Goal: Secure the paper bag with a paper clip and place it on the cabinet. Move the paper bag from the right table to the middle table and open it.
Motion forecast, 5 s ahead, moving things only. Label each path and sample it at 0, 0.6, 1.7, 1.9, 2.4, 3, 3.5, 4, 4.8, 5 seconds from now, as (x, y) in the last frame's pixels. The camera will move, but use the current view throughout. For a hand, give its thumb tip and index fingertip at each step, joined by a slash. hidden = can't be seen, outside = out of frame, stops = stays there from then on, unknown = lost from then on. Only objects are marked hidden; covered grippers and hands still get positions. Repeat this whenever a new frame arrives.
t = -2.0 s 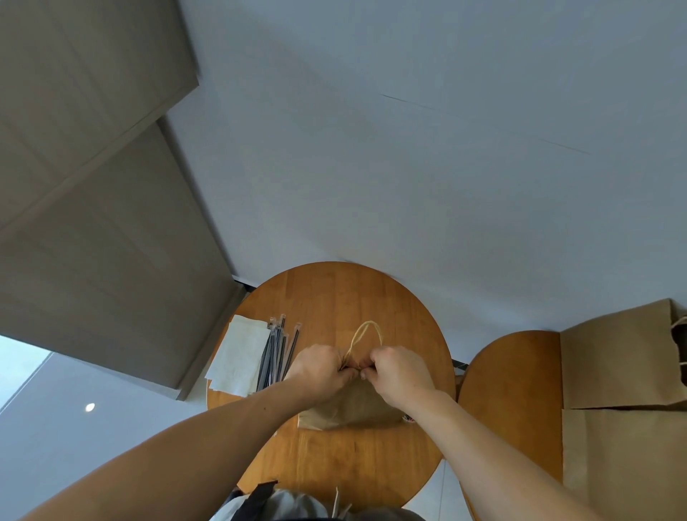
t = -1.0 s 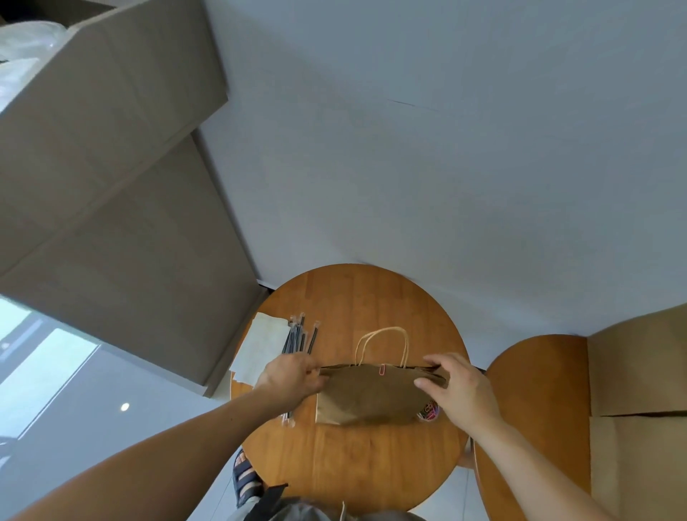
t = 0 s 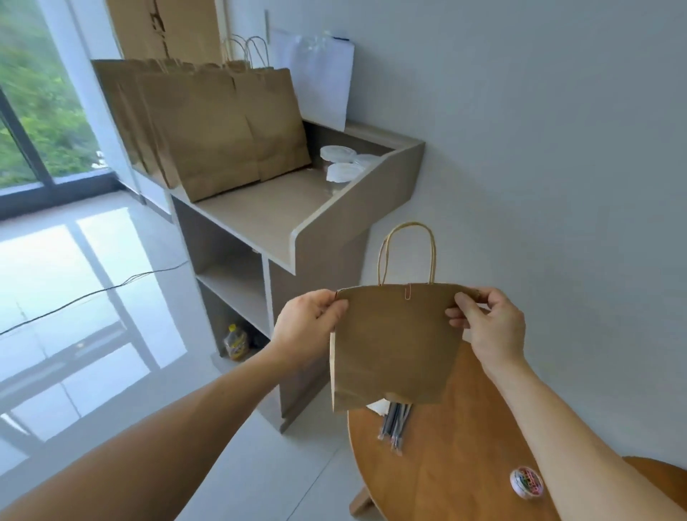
brown paper bag: (395, 344) (235, 238) (284, 157) (300, 155) (302, 150) (296, 137) stops
pink paper clip: (408, 291) (218, 141) (269, 79) (279, 78) (267, 68) hidden hidden hidden hidden hidden
left hand: (342, 301)/(342, 317) (122, 145)/(129, 171) (239, 87)/(233, 102) (255, 89)/(245, 100) (259, 93)/(250, 99) (327, 113)/(323, 95) (468, 220)/(471, 193) (532, 313)/(537, 292) outside/(685, 413) outside
right hand: (460, 297)/(460, 294) (287, 155)/(289, 150) (302, 82)/(296, 85) (314, 78)/(308, 81) (313, 82)/(322, 78) (364, 120)/(385, 109) (507, 234)/(536, 227) (582, 332)/(615, 335) outside outside

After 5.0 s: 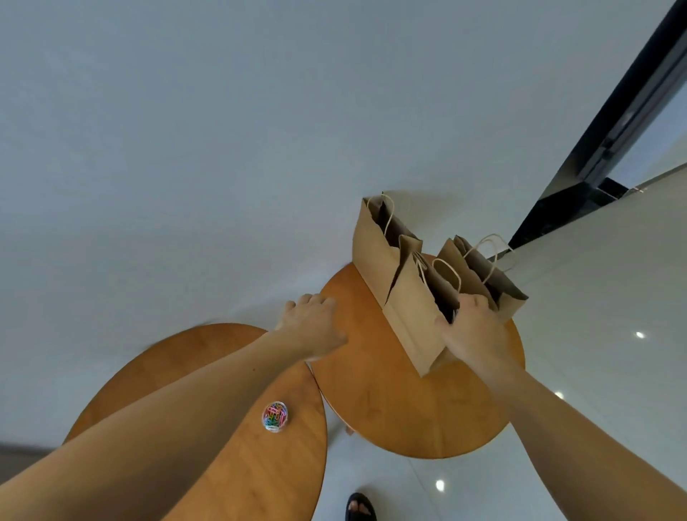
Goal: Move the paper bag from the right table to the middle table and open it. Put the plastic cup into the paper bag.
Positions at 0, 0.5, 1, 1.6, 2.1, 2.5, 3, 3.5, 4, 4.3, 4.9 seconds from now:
brown paper bag: (424, 312) (428, 321) (272, 356) outside (81, 512) (112, 477) (96, 493) outside stops
left hand: (344, 332)/(334, 301) (354, 336)/(342, 305) (243, 361)/(228, 330) outside/(60, 501) (137, 482)/(115, 500) (69, 513)/outside (128, 486)/(117, 467) (38, 451)/(29, 421) outside outside unknown
right hand: (438, 313)/(457, 300) (451, 318)/(454, 321) (313, 315)/(316, 327) (149, 480)/(153, 498) (140, 463)/(167, 464) (215, 418)/(218, 417) (160, 467)/(187, 419) (111, 400)/(119, 365) outside outside unknown

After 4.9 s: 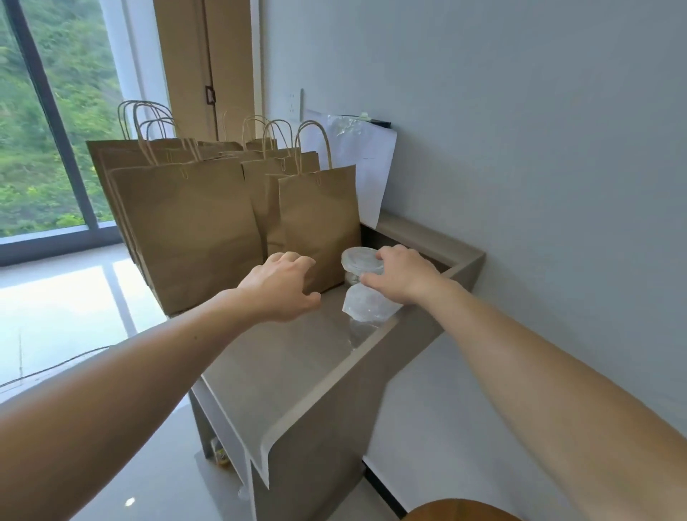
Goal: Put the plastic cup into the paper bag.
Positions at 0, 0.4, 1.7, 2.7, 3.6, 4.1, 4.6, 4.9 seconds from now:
clear plastic cup with lid: (361, 265) (354, 275) outside outside outside outside outside outside
left hand: (318, 291)/(312, 256) (297, 293)/(294, 264) (598, 498)/(581, 428) outside outside outside outside outside
right hand: (363, 273)/(379, 255) (333, 268)/(359, 253) outside outside outside outside outside outside

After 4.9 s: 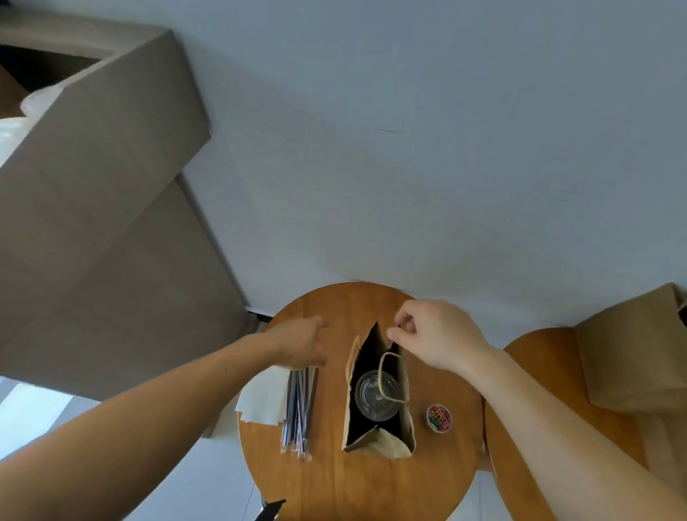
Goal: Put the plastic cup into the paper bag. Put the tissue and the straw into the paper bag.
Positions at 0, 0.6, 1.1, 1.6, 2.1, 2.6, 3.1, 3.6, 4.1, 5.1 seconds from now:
white tissue: (264, 395) (264, 395) (264, 395) (260, 378) (260, 387) (262, 388) (257, 386) (267, 357) (290, 311) (355, 296)
wrapped black straw: (312, 400) (312, 400) (312, 400) (312, 400) (312, 400) (312, 400) (321, 385) (293, 342) (297, 315) (358, 298)
left hand: (329, 360)/(328, 320) (248, 358)/(241, 344) (242, 368)/(238, 359) (242, 377)/(238, 367) (240, 382)/(235, 373) (260, 375)/(257, 379) (259, 373)/(258, 371) (263, 350)/(269, 355) (295, 306)/(299, 306) (354, 276)/(358, 272)
right hand: (388, 327)/(395, 322) (282, 359)/(282, 363) (280, 380)/(284, 389) (274, 375)/(278, 382) (273, 382)/(275, 378) (278, 384)/(278, 388) (313, 405)/(319, 405) (284, 373)/(285, 368) (292, 340)/(294, 337) (354, 294)/(356, 293)

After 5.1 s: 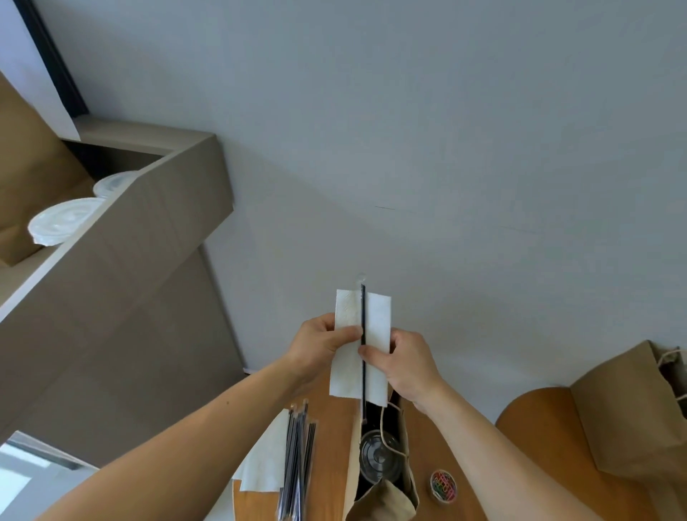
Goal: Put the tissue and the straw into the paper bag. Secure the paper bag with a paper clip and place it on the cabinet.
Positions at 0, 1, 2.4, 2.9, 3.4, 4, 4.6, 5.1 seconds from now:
brown paper bag: (381, 462) (390, 482) (392, 456) (382, 454) (378, 445) (379, 475) (385, 480) (385, 470)
white tissue: (361, 346) (378, 403) (374, 459) (384, 454) hidden hidden hidden hidden
wrapped black straw: (363, 349) (382, 396) (372, 433) (385, 456) hidden hidden hidden hidden
left hand: (359, 329)/(362, 326) (354, 424)/(353, 444) (349, 440)/(349, 460) (365, 465)/(362, 446) (406, 502)/(391, 461) (358, 452)/(355, 472) (372, 452)/(357, 463) (370, 440)/(363, 447)
right hand: (359, 346)/(360, 345) (385, 409)/(385, 405) (370, 440)/(380, 427) (421, 416)/(432, 410) (389, 443)/(373, 453) (408, 447)/(404, 405) (403, 446)/(402, 446) (456, 455)/(450, 453)

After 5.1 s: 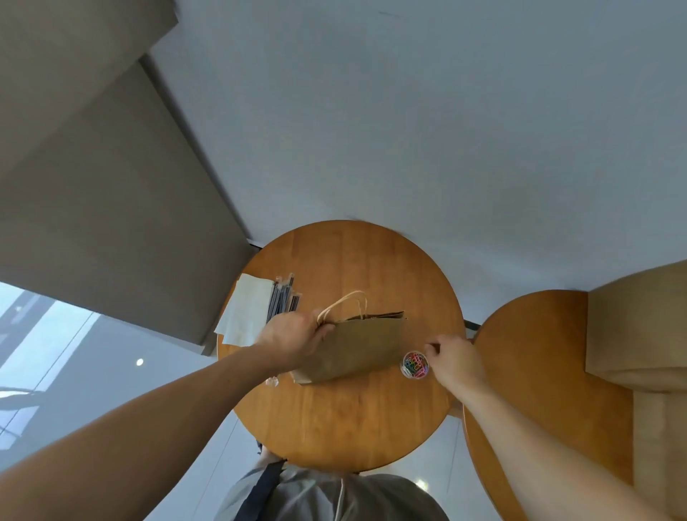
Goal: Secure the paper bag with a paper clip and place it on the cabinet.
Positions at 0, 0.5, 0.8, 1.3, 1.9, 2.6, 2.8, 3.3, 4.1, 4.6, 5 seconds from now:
brown paper bag: (352, 347) (360, 346) (359, 346) (359, 346) (357, 348) (351, 352) (343, 358) (338, 361) (338, 358) (341, 356) (345, 357)
small colored paper clip: hidden hidden hidden hidden (423, 365) (394, 335) (355, 330) (340, 320) (340, 319) (341, 324) (343, 329)
right hand: (430, 343)/(425, 340) (423, 361)/(423, 378) (421, 360)/(421, 375) (420, 358)/(422, 372) (427, 363)/(422, 360) (394, 336)/(391, 335) (363, 333)/(354, 328) (344, 314)/(342, 313) (343, 314)/(337, 314) (340, 320)/(334, 317) (342, 324)/(341, 321)

